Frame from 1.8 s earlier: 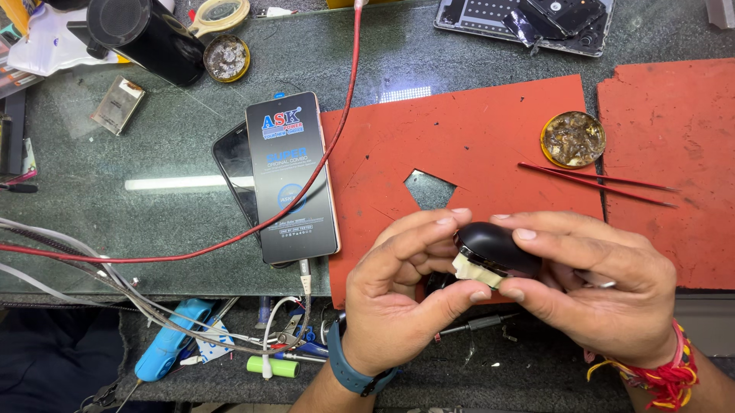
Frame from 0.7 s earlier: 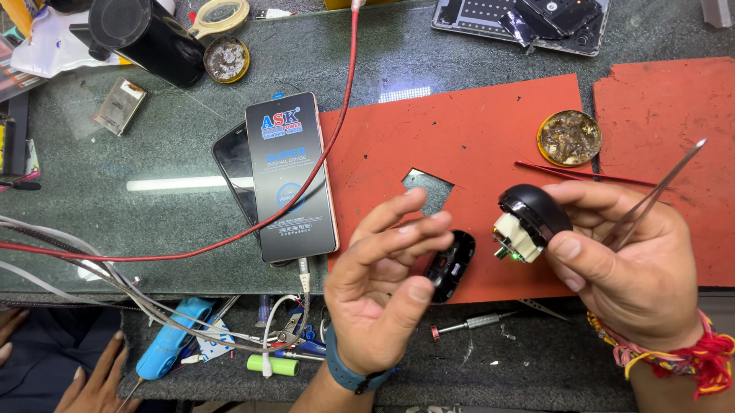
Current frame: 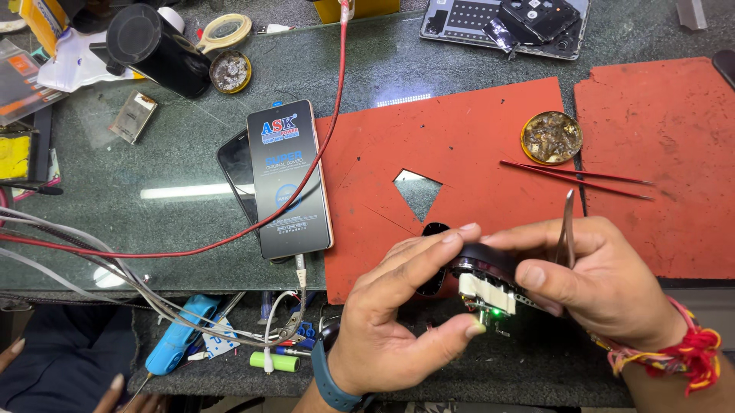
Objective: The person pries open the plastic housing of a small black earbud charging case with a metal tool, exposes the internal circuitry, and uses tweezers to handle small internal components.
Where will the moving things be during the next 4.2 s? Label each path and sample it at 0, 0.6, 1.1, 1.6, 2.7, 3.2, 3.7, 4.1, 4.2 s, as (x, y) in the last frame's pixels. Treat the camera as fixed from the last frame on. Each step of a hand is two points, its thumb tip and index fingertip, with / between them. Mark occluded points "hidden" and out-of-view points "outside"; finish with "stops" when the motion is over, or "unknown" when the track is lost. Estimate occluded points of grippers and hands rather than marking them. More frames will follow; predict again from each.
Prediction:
black earbud case top with inner circuitry: (487, 279) (488, 284) (490, 290) (525, 228) (507, 224) (485, 235) (478, 241) (486, 248) (485, 248)
black earbud case bottom shell: (433, 255) (433, 255) (433, 255) (433, 255) (411, 258) (447, 255) (454, 261) (463, 272) (468, 278)
silver metal tweezers: (566, 235) (565, 220) (556, 220) (610, 166) (626, 191) (601, 239) (583, 252) (585, 249) (567, 226)
left hand: (474, 328)/(454, 245) (482, 332)/(476, 290) (487, 340)/(491, 304) (459, 330)/(423, 216) (395, 243)/(418, 202) (467, 293)/(423, 195) (472, 297)/(427, 199) (483, 318)/(448, 213) (487, 332)/(456, 222)
right hand: (523, 268)/(492, 245) (524, 269)/(496, 253) (518, 270)/(489, 264) (564, 216)/(532, 205) (547, 229)/(542, 203) (508, 256)/(524, 223) (499, 266)/(509, 231) (509, 263)/(506, 228) (510, 256)/(499, 230)

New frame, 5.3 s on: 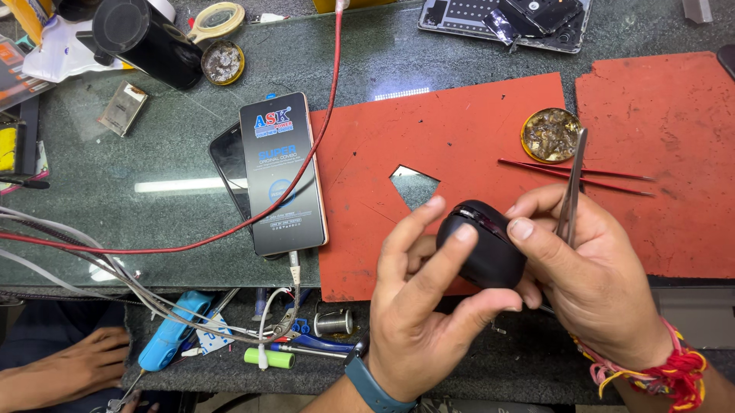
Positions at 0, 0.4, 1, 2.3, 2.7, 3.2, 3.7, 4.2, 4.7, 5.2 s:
black earbud case top with inner circuitry: (485, 223) (474, 235) (481, 234) (481, 276) (475, 266) (467, 250) (474, 259) (469, 258) (456, 239) (459, 251)
black earbud case bottom shell: (480, 255) (450, 254) (448, 259) (445, 287) (449, 282) (461, 279) (470, 286) (465, 285) (450, 267) (454, 279)
silver metal tweezers: (572, 189) (565, 221) (557, 214) (562, 288) (535, 287) (489, 293) (520, 269) (517, 264) (502, 255) (504, 271)
left hand: (515, 312)/(463, 234) (464, 289)/(430, 204) (473, 290)/(423, 189) (431, 269)/(485, 267) (419, 258)/(476, 249) (428, 276)/(437, 208) (445, 303)/(440, 246) (441, 307)/(438, 235) (435, 291)/(419, 211) (444, 306)/(434, 235)
right hand: (525, 225)/(510, 217) (503, 256)/(498, 217) (502, 254)/(499, 207) (499, 300)/(494, 243) (491, 296)/(485, 234) (457, 296)/(473, 212) (483, 330)/(457, 242) (482, 325)/(456, 240) (462, 300)/(464, 211) (470, 304)/(463, 223)

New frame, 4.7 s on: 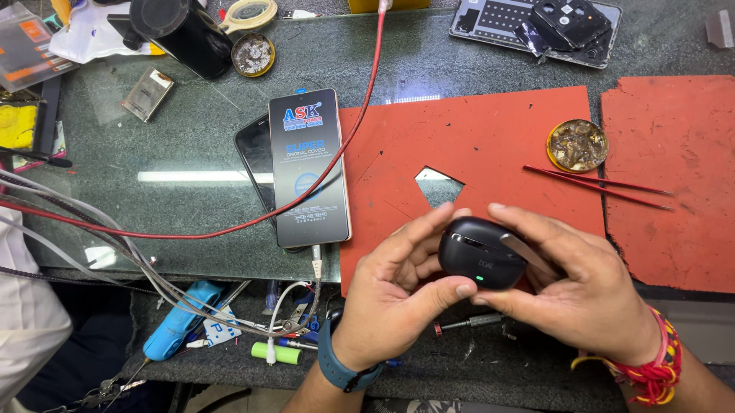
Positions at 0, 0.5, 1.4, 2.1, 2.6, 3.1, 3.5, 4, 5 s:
black earbud case top with inner circuitry: (486, 237) (488, 249) (490, 302) (502, 304) (490, 298) (488, 298) (493, 291) (479, 283) (479, 277)
black earbud case bottom shell: (480, 264) (485, 275) (474, 275) (489, 278) (480, 271) (479, 272) (491, 266) (476, 257) (475, 252)
silver metal tweezers: (531, 256) (532, 270) (565, 267) (552, 263) (539, 262) (533, 252) (530, 252) (620, 176) (620, 176)
left hand: (463, 287)/(450, 207) (471, 302)/(465, 232) (444, 292)/(472, 289) (485, 314)/(504, 283) (503, 331)/(499, 279) (500, 329)/(496, 270) (496, 318)/(492, 252) (492, 299)/(485, 256) (490, 293)/(479, 250)
right hand: (487, 299)/(494, 210) (495, 303)/(495, 222) (509, 324)/(491, 252) (515, 339)/(508, 253) (514, 325)/(503, 250) (516, 325)/(498, 248) (519, 321)/(506, 241) (703, 292)/(652, 266) outside

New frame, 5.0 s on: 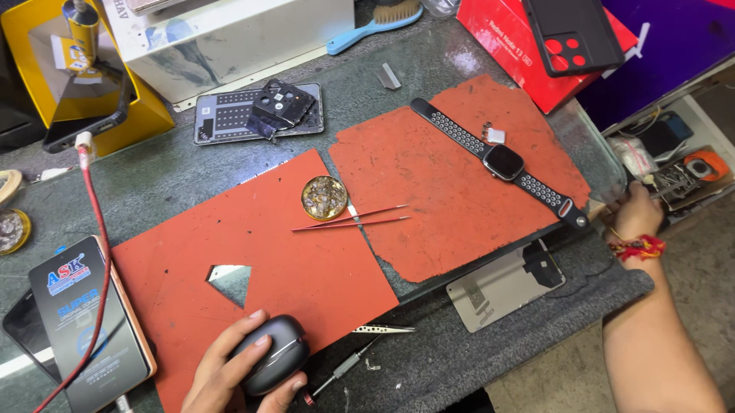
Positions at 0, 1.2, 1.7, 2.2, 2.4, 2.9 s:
black earbud case top with inner circuitry: (278, 366) (393, 393) (452, 366) hidden hidden hidden
black earbud case bottom shell: (266, 344) (377, 380) (439, 355) hidden hidden hidden
left hand: (299, 373)/(265, 342) (386, 404)/(382, 377) outside/(434, 367) (420, 412)/(420, 382) (409, 406)/(406, 383) (398, 380)/(408, 374)
right hand: (639, 182)/(630, 185) (441, 409)/(471, 401) (474, 377)/(523, 364) (574, 257)/(601, 249) outside/(722, 232) (662, 220)/(643, 214)

